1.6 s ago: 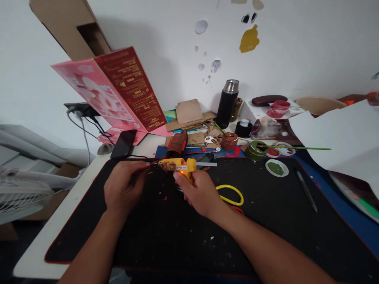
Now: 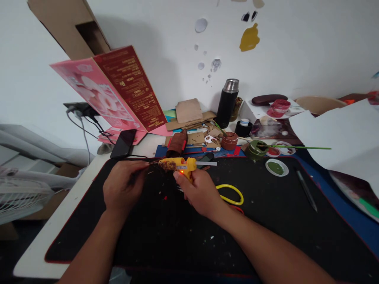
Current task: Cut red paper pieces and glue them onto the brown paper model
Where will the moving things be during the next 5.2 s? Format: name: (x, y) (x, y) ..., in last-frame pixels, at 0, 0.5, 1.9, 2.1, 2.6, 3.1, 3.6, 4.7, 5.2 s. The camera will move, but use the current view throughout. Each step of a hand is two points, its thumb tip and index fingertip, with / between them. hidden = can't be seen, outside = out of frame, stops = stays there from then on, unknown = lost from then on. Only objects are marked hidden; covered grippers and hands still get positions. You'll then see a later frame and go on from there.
yellow hot glue gun: (181, 166) (181, 166) (122, 198) (107, 192) (106, 204) (116, 203) stops
thin brown stick with red paper disc: (152, 163) (151, 163) (74, 166) (71, 175) (80, 176) (149, 165) (172, 168) (174, 162) (174, 161)
left hand: (145, 167)/(149, 165) (145, 166)/(148, 165) (63, 176)/(45, 172) (55, 185)/(45, 180) (63, 184)/(55, 182) (139, 166)/(135, 163) (164, 169)/(160, 166) (171, 163)/(165, 161) (170, 163)/(165, 160)
right hand: (173, 172)/(181, 188) (174, 172)/(182, 188) (129, 205)/(139, 194) (112, 196)/(125, 186) (106, 214)/(119, 196) (166, 189)/(169, 193) (189, 170)/(186, 176) (185, 174)/(186, 182) (183, 178)/(186, 184)

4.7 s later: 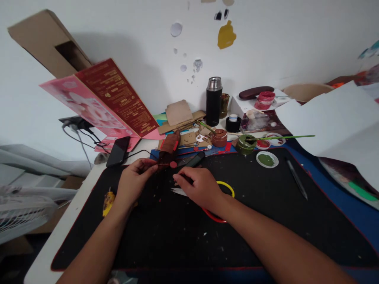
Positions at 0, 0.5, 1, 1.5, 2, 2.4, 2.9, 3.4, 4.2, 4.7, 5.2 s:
right hand: (174, 176)/(176, 182) (173, 179)/(177, 185) (171, 182)/(175, 186) (170, 186)/(174, 188) (170, 191)/(177, 192) (170, 192)/(178, 193) (171, 193)/(179, 194) (171, 194)/(177, 193) stops

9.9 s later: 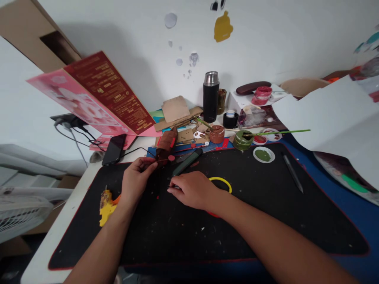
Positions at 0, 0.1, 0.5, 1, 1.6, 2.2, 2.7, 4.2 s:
right hand: (169, 190)/(174, 190) (169, 187)/(172, 186) (166, 179)/(167, 172) (164, 174)/(165, 163) (165, 173)/(165, 162) (164, 174)/(165, 162) (164, 174)/(165, 162) (162, 174)/(161, 162)

